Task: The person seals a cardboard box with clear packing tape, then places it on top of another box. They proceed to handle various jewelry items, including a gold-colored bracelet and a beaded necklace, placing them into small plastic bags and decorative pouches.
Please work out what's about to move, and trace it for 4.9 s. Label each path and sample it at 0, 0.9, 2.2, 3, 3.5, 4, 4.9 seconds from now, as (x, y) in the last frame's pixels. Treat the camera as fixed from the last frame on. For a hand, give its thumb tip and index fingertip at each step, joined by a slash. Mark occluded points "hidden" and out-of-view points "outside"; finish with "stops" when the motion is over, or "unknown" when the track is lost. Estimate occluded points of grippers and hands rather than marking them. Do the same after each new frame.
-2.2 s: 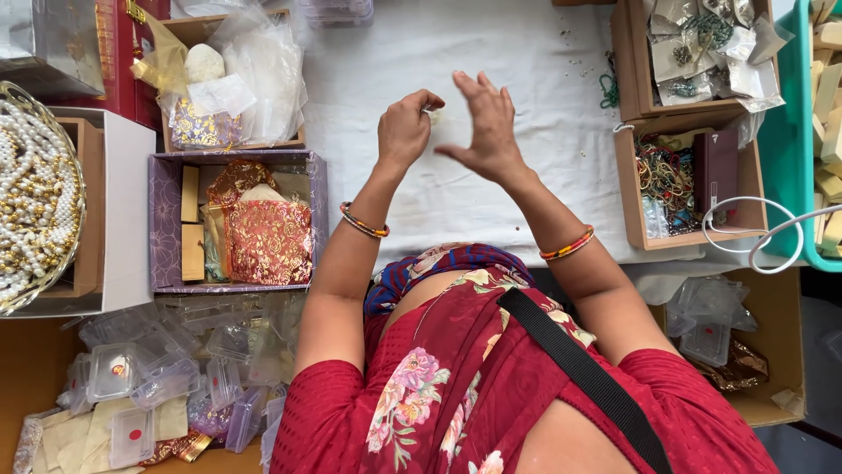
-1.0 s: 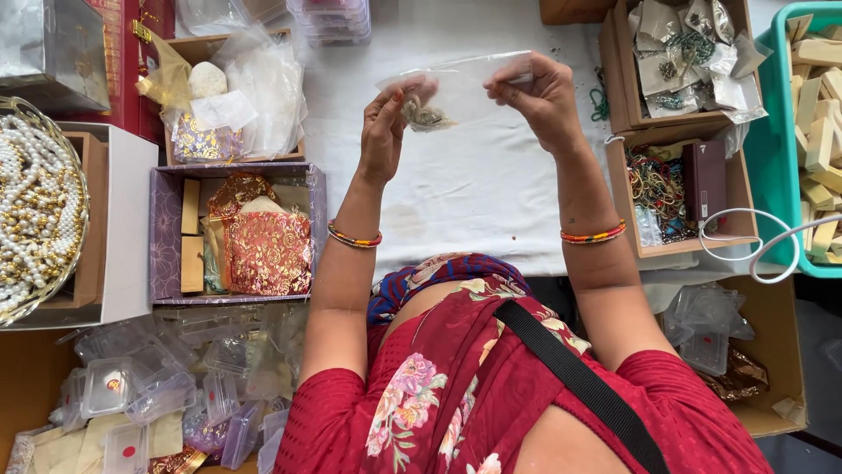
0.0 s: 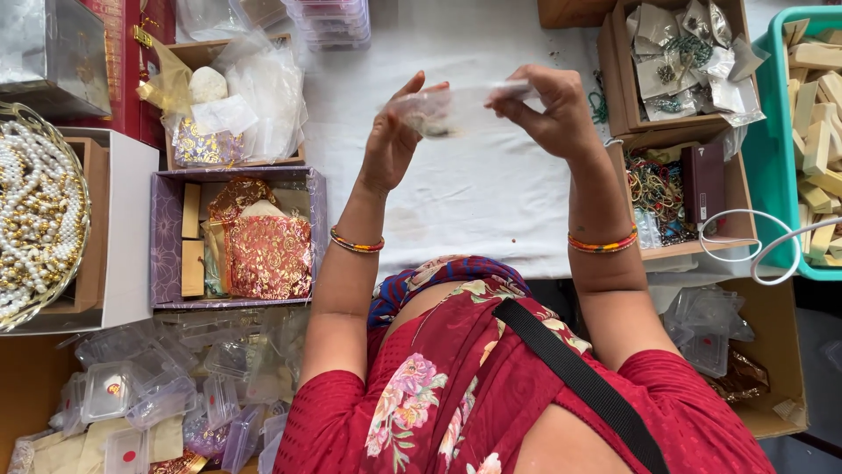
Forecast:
clear plastic bag with jewelry: (454, 108) (469, 126) (474, 111) (467, 93) (488, 103) (471, 122) (506, 145)
left hand: (406, 113)/(432, 89) (429, 111)/(442, 96) (456, 141)/(471, 120) (455, 96)/(468, 83) (477, 98)/(458, 68) (472, 111)/(469, 90) (117, 299)/(76, 344)
right hand: (494, 104)/(496, 98) (511, 95)/(515, 92) (488, 94)/(486, 71) (474, 115)/(466, 81) (492, 105)/(497, 71) (480, 119)/(482, 96) (513, 143)/(514, 131)

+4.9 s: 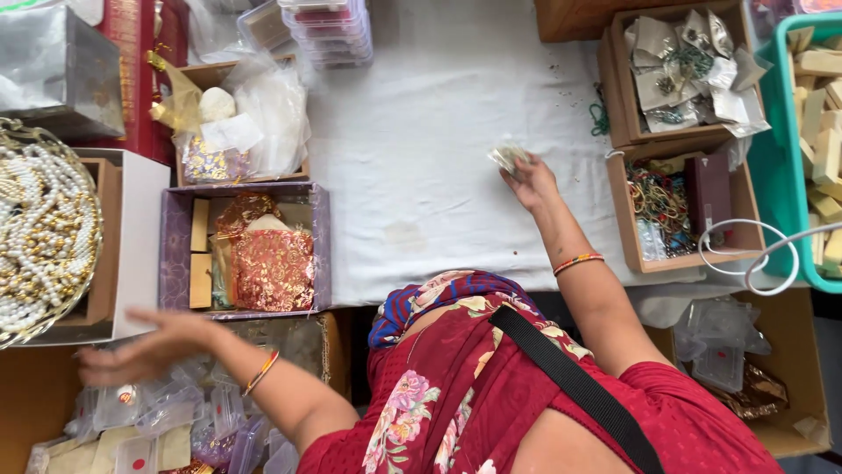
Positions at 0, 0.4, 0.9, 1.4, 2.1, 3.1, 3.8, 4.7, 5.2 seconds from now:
clear plastic bag with jewelry: (509, 161) (509, 172) (512, 169) (510, 176) (469, 155) (475, 156) hidden hidden hidden
red and gold organza pouch: (274, 270) (274, 270) (274, 270) (287, 261) (405, 143) (425, 129) (473, 110) (465, 148) (451, 141)
left hand: (130, 310)/(91, 353) (269, 349)/(247, 378) (243, 379)/(223, 391) (279, 257)/(262, 246) (395, 151)/(403, 138) (447, 157)/(459, 135) (455, 157)/(445, 138) (447, 190)/(443, 178) (448, 185)/(441, 182)
right hand: (516, 159)/(517, 147) (520, 174)/(525, 161) (522, 173)/(527, 160) (521, 176)/(524, 163) (479, 151)/(473, 132) (489, 164)/(478, 143) (487, 162)/(499, 155) (461, 199)/(461, 182) (457, 189)/(454, 169)

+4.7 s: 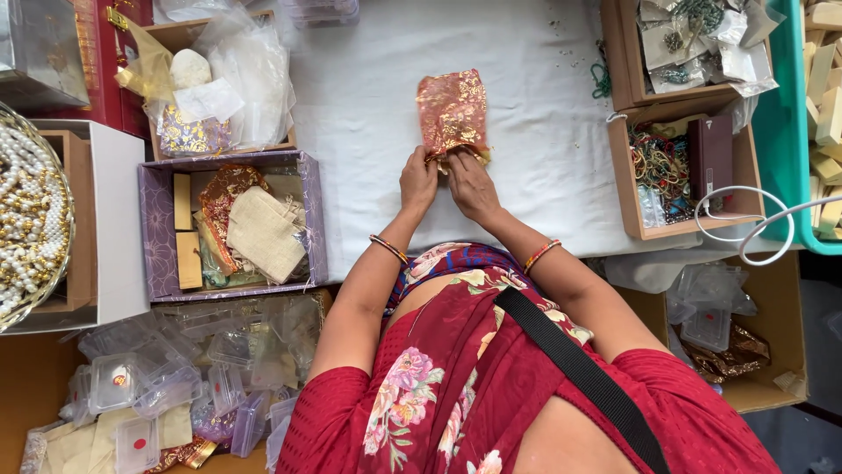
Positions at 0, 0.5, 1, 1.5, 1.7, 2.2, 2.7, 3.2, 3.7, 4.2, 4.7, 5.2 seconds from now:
red and gold organza pouch: (453, 115) (438, 108) (449, 117) (450, 118) (441, 119) (439, 111) (448, 90) (458, 113) (457, 74) (479, 84) (498, 95) (482, 121)
left hand: (434, 160)/(430, 147) (435, 155)/(428, 152) (442, 159)/(438, 153) (435, 150)/(433, 151) (441, 152)/(439, 145) (409, 150)/(406, 144) (406, 126)/(403, 101) (404, 120)/(400, 99) (382, 123)/(397, 92) (434, 135)/(425, 122) (460, 157)/(466, 144) (464, 146)/(468, 125)
right hand: (450, 170)/(449, 152) (446, 159)/(441, 138) (442, 160)/(444, 145) (440, 175)/(444, 159) (443, 140)/(437, 125) (456, 105)/(461, 43) (488, 101)/(489, 65) (498, 96)/(498, 90) (524, 83)/(516, 58) (505, 49)/(516, 36) (499, 37)/(506, 18) (480, 104)/(471, 94)

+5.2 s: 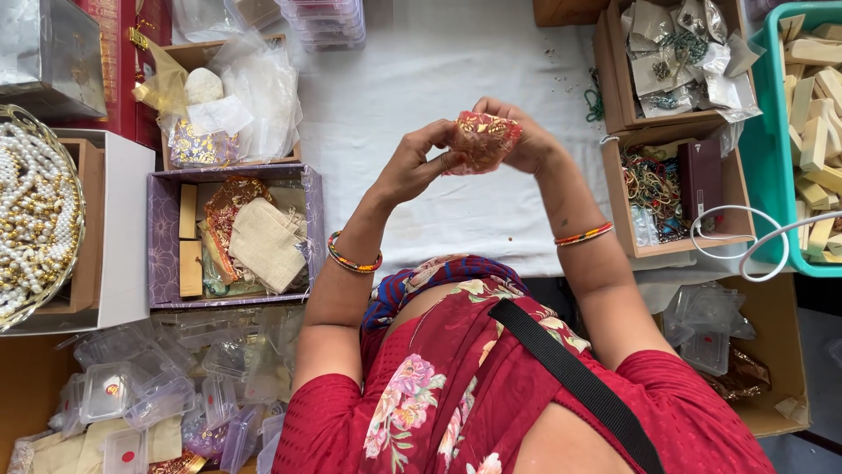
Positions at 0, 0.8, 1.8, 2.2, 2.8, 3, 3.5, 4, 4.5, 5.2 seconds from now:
red and gold organza pouch: (483, 141) (439, 119) (508, 159) (510, 159) (506, 159) (506, 158) (507, 159) (505, 156) (501, 145) (462, 146)
small clear plastic box: hidden hidden hidden hidden hidden hidden hidden hidden (278, 133) (439, 153)
left hand: (467, 161)/(471, 142) (429, 124)/(418, 112) (219, 356)/(193, 398) (255, 358)/(235, 392) (265, 317)/(278, 346) (288, 311)/(293, 324) (267, 309)/(294, 309) (241, 311)/(252, 314) (324, 178)/(314, 182) (431, 189)/(428, 174)
right hand: (483, 123)/(474, 113) (451, 137)/(439, 137) (516, 162)/(514, 153) (518, 161)/(516, 151) (516, 160)/(514, 149) (516, 161)/(512, 150) (517, 161)/(514, 150) (517, 159)/(514, 150) (511, 143)/(509, 130) (471, 154)/(468, 134)

